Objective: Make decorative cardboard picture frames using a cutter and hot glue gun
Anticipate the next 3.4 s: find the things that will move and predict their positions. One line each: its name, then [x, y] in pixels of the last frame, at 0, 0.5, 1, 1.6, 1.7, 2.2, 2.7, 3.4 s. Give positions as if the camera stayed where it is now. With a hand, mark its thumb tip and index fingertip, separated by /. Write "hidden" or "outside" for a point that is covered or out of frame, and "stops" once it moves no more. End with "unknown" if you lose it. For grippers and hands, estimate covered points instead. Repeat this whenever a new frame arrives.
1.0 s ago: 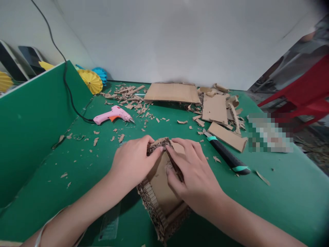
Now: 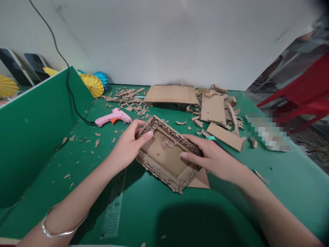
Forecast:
corrugated cardboard picture frame: [168, 154] [172, 121] [180, 119] [201, 97] [209, 89] [224, 81] [219, 87] [223, 89]
small rectangular cardboard sheet: [200, 180] [200, 180] [200, 180] [200, 180] [200, 180] [200, 180] [177, 112] [177, 116]
left hand: [153, 132]/[151, 129] [158, 124]/[154, 109] [152, 121]/[156, 113] outside/[201, 239] [173, 198]/[187, 187] [163, 139]/[164, 130] [186, 116]/[167, 104] [162, 114]/[156, 116]
right hand: [181, 153]/[175, 138] [185, 133]/[180, 123] [196, 124]/[187, 115] [198, 114]/[199, 114] [203, 110]/[204, 111] [215, 104]/[225, 98] [218, 103]/[225, 95] [229, 98]/[233, 94]

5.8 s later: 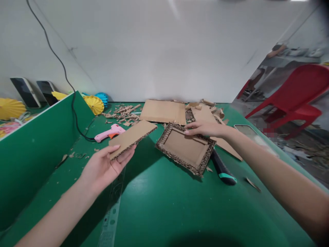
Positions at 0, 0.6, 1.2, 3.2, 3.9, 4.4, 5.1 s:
corrugated cardboard picture frame: [185, 148] [178, 117] stops
small rectangular cardboard sheet: [132, 137] [159, 168] [159, 169] [158, 163] [159, 163] [159, 160] [161, 157]
clear plastic ruler: [114, 202] [114, 202] [112, 190] [129, 162] [153, 165] [163, 165] [167, 160]
left hand: [120, 148]/[122, 138] [169, 207]/[167, 199] [122, 179]/[107, 187] [105, 209]/[122, 180] [147, 187]/[154, 149] [166, 192]/[161, 152] [171, 187]/[166, 149]
right hand: [187, 131]/[185, 128] [188, 106]/[188, 107] [164, 183]/[164, 151] [171, 175]/[169, 146] [173, 186]/[171, 145] [174, 185]/[166, 141] [178, 166]/[174, 133]

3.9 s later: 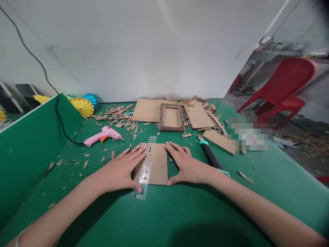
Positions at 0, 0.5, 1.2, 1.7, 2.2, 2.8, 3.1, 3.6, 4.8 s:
clear plastic ruler: [146, 167] [157, 166] [161, 160] stops
black and teal utility knife: [211, 156] [211, 156] [211, 156] [209, 155] [208, 138] [196, 135] [201, 138] [205, 133] [216, 137]
left hand: [141, 190]/[147, 150] [161, 193]/[155, 152] [166, 187]/[160, 148] [167, 187]/[161, 148] [167, 187]/[161, 149] [168, 184]/[161, 148] unknown
right hand: [167, 186]/[164, 144] [168, 185]/[159, 140] [172, 165]/[167, 132] [208, 155]/[208, 145] [209, 139]/[214, 132] [189, 136]/[191, 134] [194, 148]/[192, 141] [193, 141]/[197, 138] [201, 148]/[198, 142]

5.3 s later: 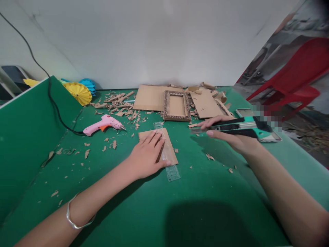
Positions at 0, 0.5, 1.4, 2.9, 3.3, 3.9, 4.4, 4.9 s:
black and teal utility knife: [235, 128] [209, 140] [179, 142] [183, 166] [188, 183] [197, 209] [231, 214] [178, 141]
left hand: [171, 163]/[164, 138] [170, 161]/[163, 136] [166, 157]/[163, 136] stops
right hand: [205, 134]/[203, 129] [189, 139]/[187, 134] [168, 141]/[166, 139] [173, 159]/[168, 158] [176, 168]/[171, 168] [185, 192]/[179, 193] [197, 184]/[192, 184] [166, 139]/[166, 135]

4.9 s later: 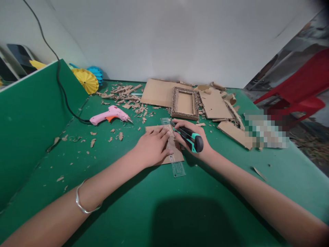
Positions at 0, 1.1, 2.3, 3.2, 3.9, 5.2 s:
clear plastic ruler: [172, 147] [172, 147] [157, 162] stops
black and teal utility knife: [188, 138] [214, 219] [218, 165] [209, 173] [222, 181] [228, 185]
left hand: [173, 151]/[170, 132] [173, 151]/[170, 133] [175, 165]/[170, 137] stops
right hand: [176, 135]/[175, 131] [199, 198]/[192, 201] [219, 170]/[208, 152] [223, 185]/[197, 164] [233, 192]/[214, 168] [238, 194]/[217, 168]

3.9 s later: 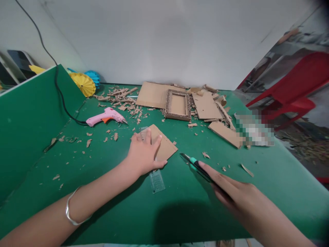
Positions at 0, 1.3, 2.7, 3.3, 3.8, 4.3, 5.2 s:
small rectangular cardboard sheet: [156, 146] [156, 146] [156, 146] [156, 146] [156, 146] [156, 146] [170, 152]
clear plastic ruler: [152, 159] [152, 159] [152, 159] [152, 159] [152, 159] [152, 159] [163, 147]
black and teal utility knife: [207, 176] [211, 179] [218, 188] [180, 148] [177, 150] [210, 183] [215, 139]
left hand: [166, 161]/[160, 136] [167, 161]/[160, 136] [166, 161]/[160, 135] [167, 161]/[156, 134] [167, 161]/[156, 135] [166, 162]/[156, 136] [161, 178]/[182, 156]
right hand: [218, 185]/[200, 163] [221, 186]/[202, 163] [228, 195]/[203, 170] [184, 152]/[172, 137] [186, 155]/[165, 142] [222, 191]/[200, 169] [217, 144]/[213, 124]

